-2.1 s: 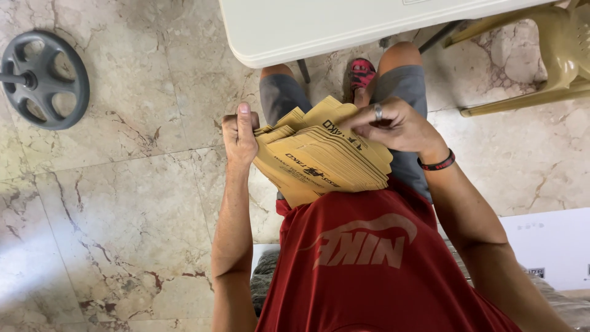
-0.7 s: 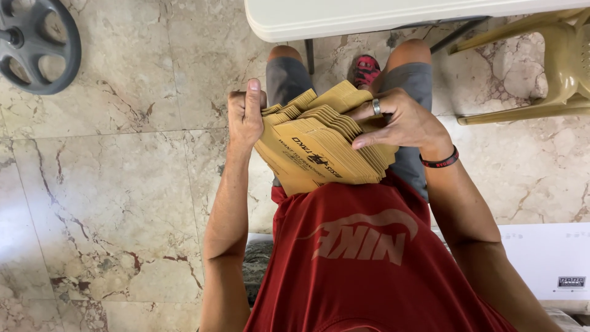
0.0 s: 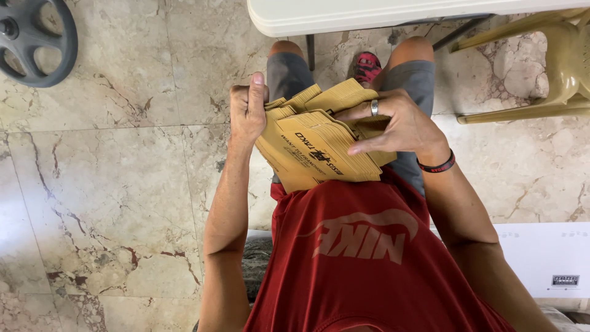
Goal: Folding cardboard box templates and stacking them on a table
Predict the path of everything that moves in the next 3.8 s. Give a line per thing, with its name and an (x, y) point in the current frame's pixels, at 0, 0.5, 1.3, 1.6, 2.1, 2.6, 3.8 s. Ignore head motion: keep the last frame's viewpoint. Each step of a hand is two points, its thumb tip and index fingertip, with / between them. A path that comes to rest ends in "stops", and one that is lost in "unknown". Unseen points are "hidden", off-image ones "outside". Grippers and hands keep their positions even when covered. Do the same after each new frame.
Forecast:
left hand: (256, 76)/(258, 114) (256, 78)/(257, 117) (258, 79)/(259, 118) (258, 80)/(258, 118) (263, 80)/(252, 113) (262, 83)/(251, 115) (267, 83)/(252, 115)
right hand: (345, 152)/(335, 120) (349, 143)/(340, 120) (345, 148)/(335, 111) (344, 145)/(334, 113) (341, 135)/(330, 101) (337, 148)/(329, 103) (332, 147)/(321, 115)

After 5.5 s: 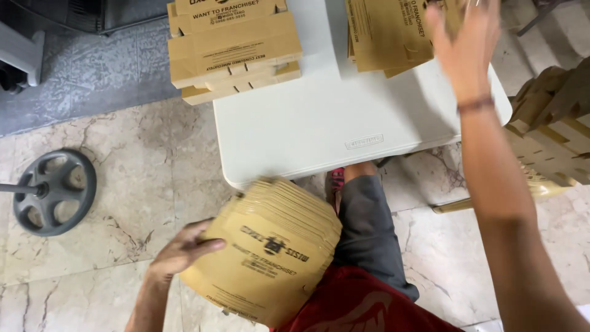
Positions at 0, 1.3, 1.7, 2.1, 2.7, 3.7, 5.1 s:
stack of brown cardboard box templates: (265, 251) (285, 77) (231, 12) (235, 37) (239, 36) (231, 22) (231, 22)
stack of brown cardboard box templates: (398, 31) (398, 31) (398, 31) (398, 31) (398, 31) outside (411, 23)
left hand: (226, 247)/(232, 230) (232, 133)/(203, 107) (163, 33)/(158, 14) (196, 75)/(170, 43) (197, 78)/(175, 65) (398, 28)/(362, 6) (313, 137)/(302, 114)

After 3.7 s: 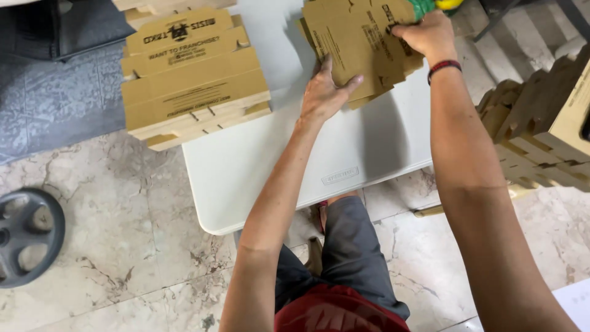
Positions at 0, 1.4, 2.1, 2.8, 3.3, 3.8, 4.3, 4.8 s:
stack of brown cardboard box templates: (364, 44) (368, 86) (295, 158) (295, 173) (248, 262) (271, 331) (276, 306) outside
left hand: (359, 75)/(324, 52) (282, 200)/(269, 181) (257, 177)/(234, 152) (252, 182)/(241, 163) (221, 257)/(218, 234) (244, 293)/(241, 281) (243, 292)/(237, 273) (218, 277)/(218, 283)
right hand: (393, 28)/(416, 30) (393, 68)/(450, 49) (326, 141)/(339, 85) (270, 171)/(279, 123) (272, 211)/(312, 222) (271, 287)/(277, 232) (260, 271)/(279, 256) (241, 305)/(262, 279)

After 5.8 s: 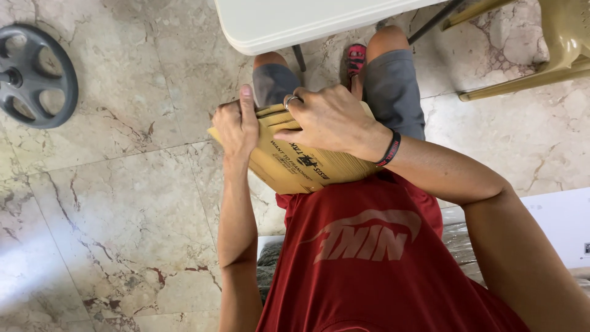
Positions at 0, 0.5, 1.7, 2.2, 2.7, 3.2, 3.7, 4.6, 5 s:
stack of brown cardboard box templates: (309, 149) (319, 157) (316, 154) (315, 149) stops
left hand: (244, 92)/(255, 119) (246, 103)/(253, 135) (225, 123)/(243, 150) stops
right hand: (276, 135)/(297, 111) (381, 101)/(349, 95) (360, 145)/(342, 122) (356, 153)/(340, 129) (357, 149)/(341, 129) (355, 161)/(335, 135) (354, 156)/(335, 133) (351, 159)/(333, 133) (348, 138)/(329, 123)

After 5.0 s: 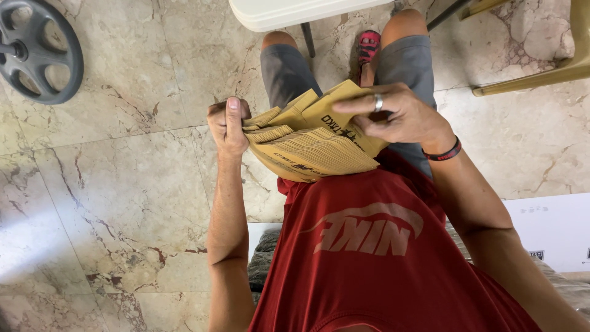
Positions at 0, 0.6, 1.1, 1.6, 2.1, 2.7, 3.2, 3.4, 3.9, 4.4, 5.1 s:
right hand: (354, 124)/(336, 107) (352, 152)/(337, 120) (352, 130)/(337, 109) (344, 156)/(331, 114) (347, 122)/(335, 107) (341, 148)/(324, 111) (342, 117)/(320, 113) (341, 150)/(317, 116) (336, 148)/(321, 115) (337, 130)/(314, 121) (330, 152)/(316, 118)

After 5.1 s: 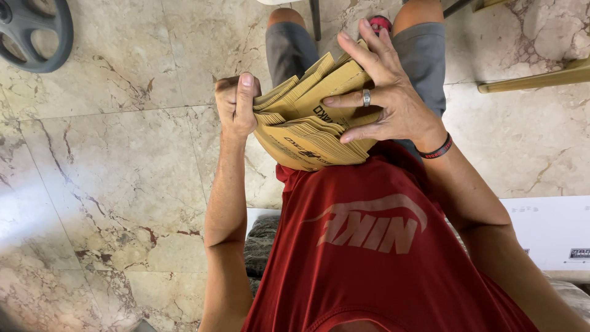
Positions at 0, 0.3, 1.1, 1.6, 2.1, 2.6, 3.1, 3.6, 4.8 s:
left hand: (247, 76)/(242, 109) (246, 76)/(244, 110) (247, 76)/(243, 107) (248, 77)/(243, 108) (250, 76)/(244, 108) (251, 76)/(244, 108) (252, 76)/(244, 107) (252, 77)/(245, 108) (296, 40)/(282, 65)
right hand: (338, 138)/(326, 102) (337, 135)/(325, 103) (330, 143)/(319, 106) (329, 124)/(322, 96) (322, 149)/(313, 106) (325, 141)/(314, 106) (323, 115)/(320, 99) (324, 153)/(311, 120) (352, 80)/(370, 49)

